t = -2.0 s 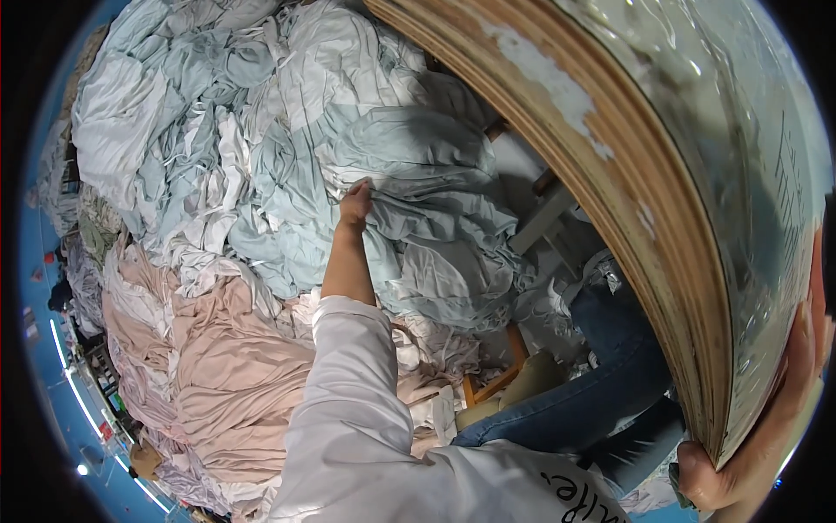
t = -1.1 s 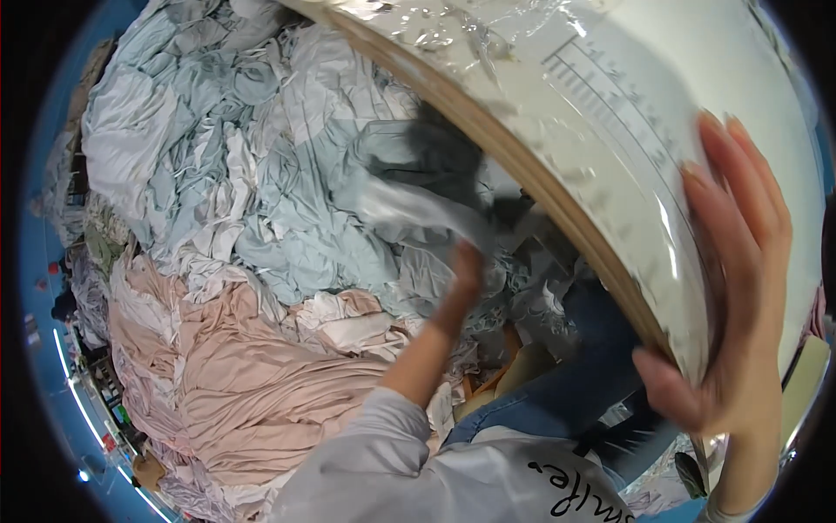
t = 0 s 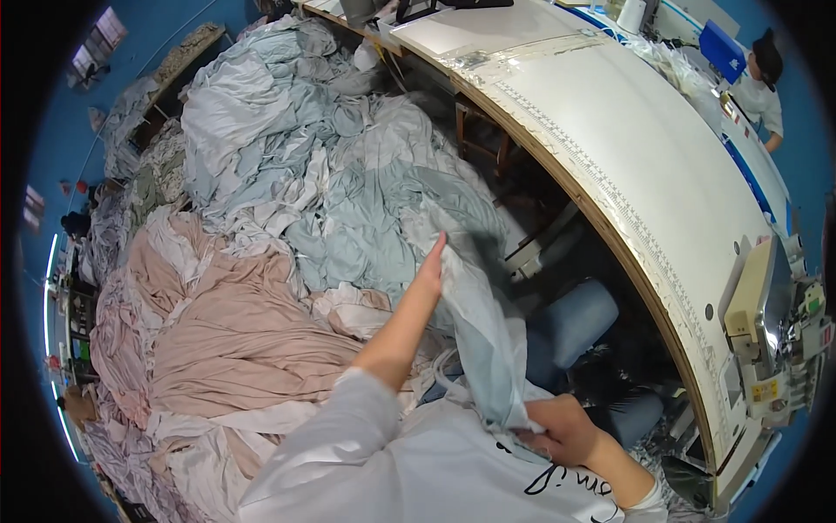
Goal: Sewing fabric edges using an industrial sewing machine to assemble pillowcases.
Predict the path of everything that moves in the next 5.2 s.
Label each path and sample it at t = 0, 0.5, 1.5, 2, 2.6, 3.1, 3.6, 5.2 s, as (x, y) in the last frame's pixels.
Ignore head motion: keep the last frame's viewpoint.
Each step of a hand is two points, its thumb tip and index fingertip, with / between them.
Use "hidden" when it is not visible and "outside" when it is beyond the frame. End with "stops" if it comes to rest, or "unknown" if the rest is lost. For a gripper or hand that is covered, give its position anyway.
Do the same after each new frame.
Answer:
pale blue and white fabric cover: (481, 320) (475, 305) (255, 135) (323, 241) (426, 318) (365, 347) (489, 327) (534, 334)
left hand: (438, 241)/(455, 251) (539, 184)/(553, 182) unknown
right hand: (516, 438)/(505, 423) (570, 467)/(602, 401) (538, 120)/(536, 105) (496, 371)/(504, 338) (306, 170)/(357, 140) (365, 290)/(380, 306) (595, 367)/(588, 373) (699, 466)/(708, 444)

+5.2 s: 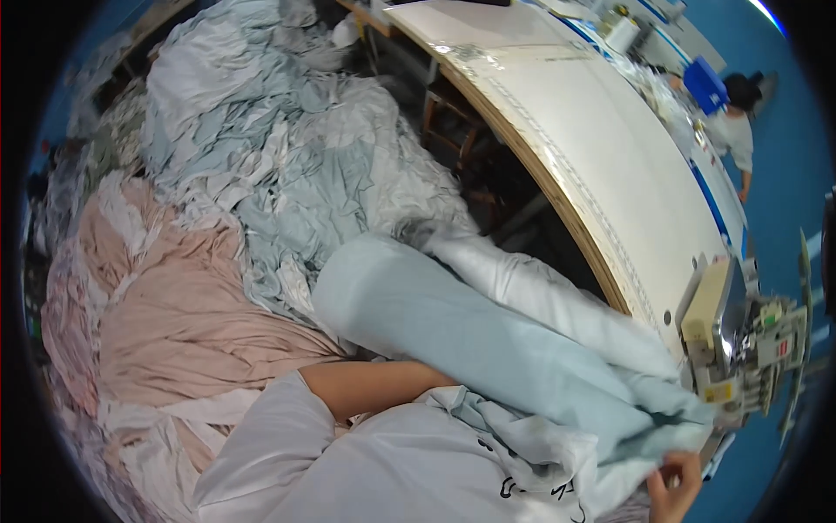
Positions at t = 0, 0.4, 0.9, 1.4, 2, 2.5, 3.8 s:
pale blue and white fabric cover: (503, 340) (465, 329) (506, 347) (546, 377) (543, 356) (568, 355) (647, 335)
left hand: (518, 415)/(529, 401) (503, 432)/(526, 416) (508, 415)/(521, 404) (530, 432)/(559, 410) (552, 440)/(573, 424) (550, 425)/(572, 405) (783, 304)/(779, 288)
right hand: (657, 480)/(667, 460) (539, 316)/(556, 299) (604, 359)/(580, 353) (611, 500)/(615, 496) (542, 328)/(559, 315) (682, 487)/(691, 479) (567, 410)/(569, 407)

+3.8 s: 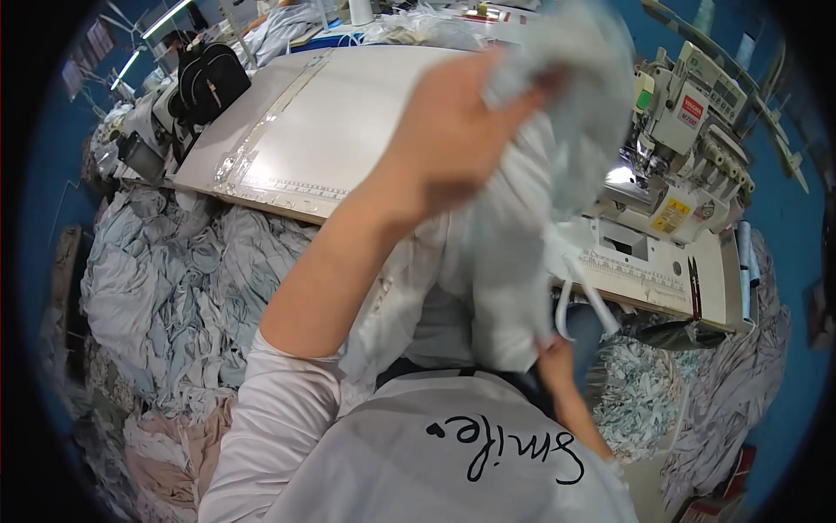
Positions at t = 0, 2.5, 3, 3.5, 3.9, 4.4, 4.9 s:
pale blue and white fabric cover: (496, 248) (515, 205) (482, 175) (494, 207) (470, 226) (490, 230) (528, 216)
left hand: (529, 89)/(532, 76) (489, 112)/(504, 92) (392, 39)/(387, 39) (536, 182)/(578, 147) (545, 216)/(560, 211) (568, 249)/(595, 231) (594, 174)/(597, 170)
right hand: (536, 344)/(539, 340) (645, 239)/(638, 224) (607, 261)/(604, 246) (626, 210)/(623, 209) (543, 293)/(561, 264) (593, 252)/(596, 236) (633, 244)/(641, 223)

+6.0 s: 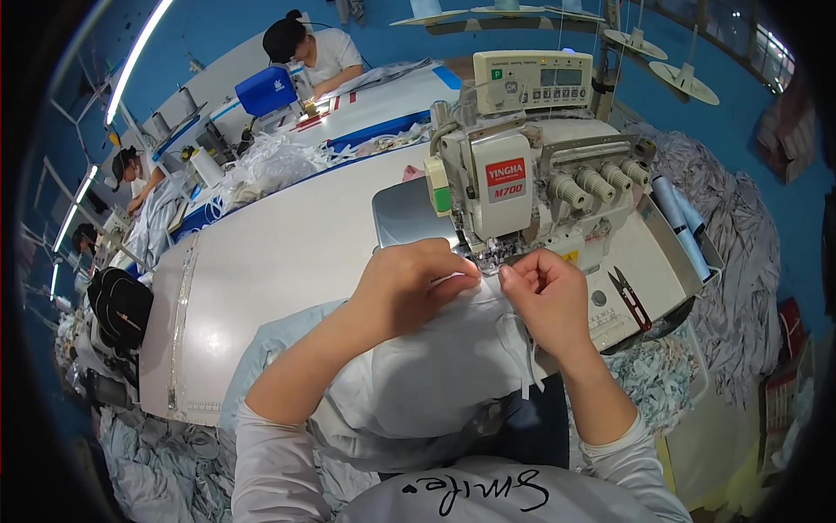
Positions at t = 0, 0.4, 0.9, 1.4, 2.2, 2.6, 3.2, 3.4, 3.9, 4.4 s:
pale blue and white fabric cover: (411, 373) (410, 374) (411, 397) (410, 398) (410, 396) (406, 398) (413, 390) (412, 376) (410, 366) (407, 351)
left hand: (466, 284)/(469, 276) (470, 292)/(476, 270) (474, 342)/(485, 332) (454, 344)/(476, 330) (450, 341)/(487, 317) (447, 340)/(490, 310) (442, 335)/(479, 306) (423, 310)/(467, 282) (413, 292)/(463, 266) (384, 259)/(395, 230)
right hand: (503, 272)/(512, 280) (519, 323)/(541, 286) (529, 346)/(530, 335) (505, 338)/(501, 341) (504, 345)/(505, 350) (502, 343)/(503, 348) (502, 334)/(497, 333) (501, 326)/(500, 334) (502, 324)/(504, 338) (495, 328)/(496, 336)

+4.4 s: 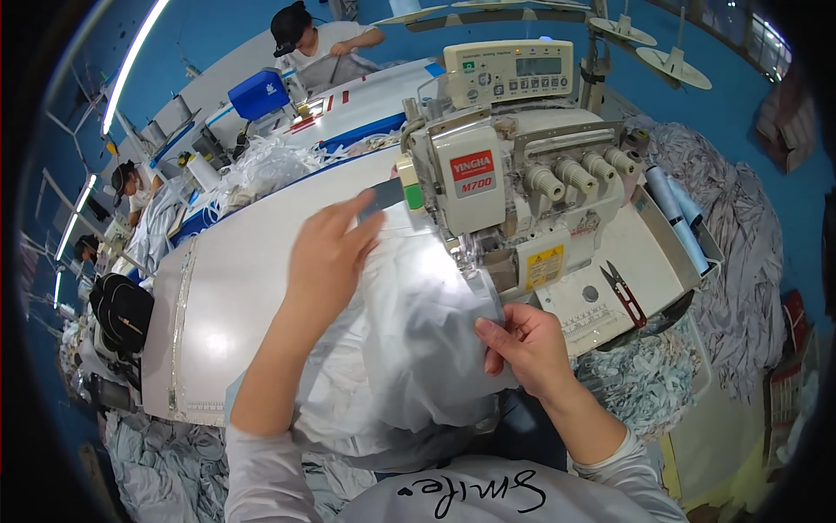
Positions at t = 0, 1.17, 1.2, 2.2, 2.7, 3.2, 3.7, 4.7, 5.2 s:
pale blue and white fabric cover: (392, 346) (368, 329) (367, 323) (376, 342) (350, 319) (357, 334) (358, 325) (355, 335) (336, 321)
left hand: (370, 256)/(380, 227) (205, 306)/(208, 314) (196, 297)/(201, 304) (306, 360)/(299, 355) (188, 198)/(188, 199) (191, 220)/(185, 214) (309, 388)/(298, 359) (300, 369)/(294, 352) (166, 196)/(159, 177)

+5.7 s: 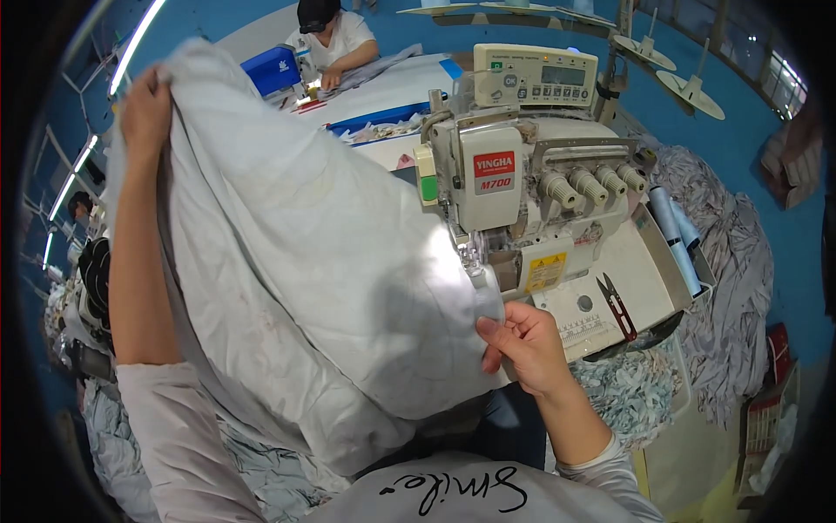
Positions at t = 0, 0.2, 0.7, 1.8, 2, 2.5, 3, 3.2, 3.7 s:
pale blue and white fabric cover: (320, 275) (368, 293) (357, 317) (341, 309) (330, 271) (356, 313) (371, 313) (365, 304) (349, 284)
left hand: (169, 82)/(162, 67) (281, 307)/(264, 265) (189, 221)/(190, 214) (174, 155)/(172, 159) (174, 70)/(171, 74) (302, 333)/(292, 331) (257, 203)/(256, 207) (250, 177)/(250, 183) (209, 103)/(210, 109)

